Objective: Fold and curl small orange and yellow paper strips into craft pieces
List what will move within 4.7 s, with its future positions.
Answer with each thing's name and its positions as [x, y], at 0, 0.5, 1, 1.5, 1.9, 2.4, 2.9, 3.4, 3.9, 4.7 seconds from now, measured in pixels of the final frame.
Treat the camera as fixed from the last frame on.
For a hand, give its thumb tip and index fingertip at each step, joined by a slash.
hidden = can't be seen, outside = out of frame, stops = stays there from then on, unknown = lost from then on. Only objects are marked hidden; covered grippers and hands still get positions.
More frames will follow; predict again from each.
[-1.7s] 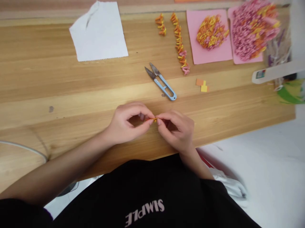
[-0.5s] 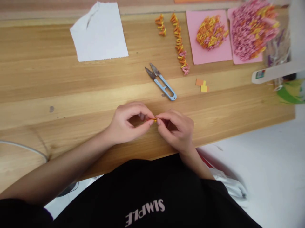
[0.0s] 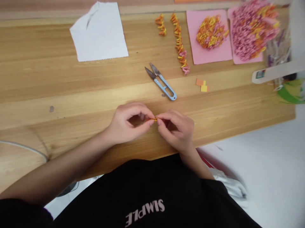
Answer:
left hand: [155, 120]/[155, 122] [154, 120]/[154, 122] [154, 120]/[155, 121] [153, 119]/[154, 121] [153, 118]/[153, 121] [155, 120]/[153, 122] [155, 122]/[155, 122] [151, 119]/[156, 121] [156, 121]/[160, 120] [156, 121]/[160, 119]

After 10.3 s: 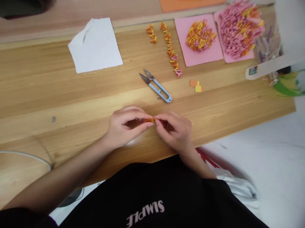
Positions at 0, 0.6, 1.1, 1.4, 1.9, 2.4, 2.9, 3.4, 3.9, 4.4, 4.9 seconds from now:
small orange and yellow folded paper piece: [152, 120] [152, 120] [152, 120] [152, 121] [151, 118] [150, 122] [141, 122] [145, 124] stops
left hand: [153, 123]/[154, 121] [151, 120]/[154, 121] [150, 120]/[153, 122] [151, 121]/[153, 122] [154, 124]/[154, 118] [147, 119]/[146, 124] [141, 118]/[139, 123] [143, 117]/[140, 124] [143, 118]/[140, 126] [145, 118]/[140, 126] [147, 118]/[141, 126]
right hand: [157, 120]/[153, 122] [157, 120]/[153, 122] [156, 120]/[152, 123] [156, 121]/[153, 123] [158, 119]/[154, 120] [154, 126]/[154, 126] [141, 118]/[145, 120] [138, 119]/[147, 121] [140, 120]/[147, 122] [139, 123]/[146, 123] [140, 122]/[148, 123]

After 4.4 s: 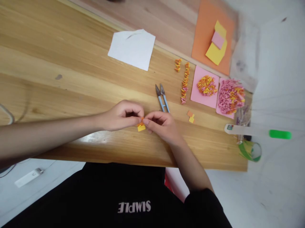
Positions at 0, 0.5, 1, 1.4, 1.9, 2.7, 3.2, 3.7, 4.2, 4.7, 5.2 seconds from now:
right hand: [140, 121]/[143, 125] [141, 121]/[144, 125] [141, 121]/[144, 125] [142, 120]/[145, 125] [142, 119]/[145, 124] [145, 124]/[146, 126] [143, 127]/[145, 128] [142, 120]/[145, 126] [140, 124]/[144, 126] [141, 124]/[144, 125] [138, 132]/[144, 129]

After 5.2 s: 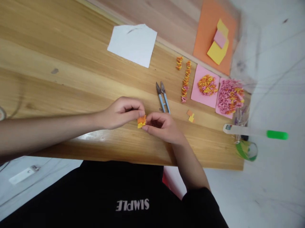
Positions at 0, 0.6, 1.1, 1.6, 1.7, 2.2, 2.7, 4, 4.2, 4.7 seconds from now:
right hand: [138, 130]/[144, 128] [137, 131]/[145, 130] [138, 133]/[145, 131] [144, 122]/[145, 127] [144, 118]/[146, 126] [142, 119]/[144, 125] [141, 123]/[143, 124] [142, 120]/[143, 125] stops

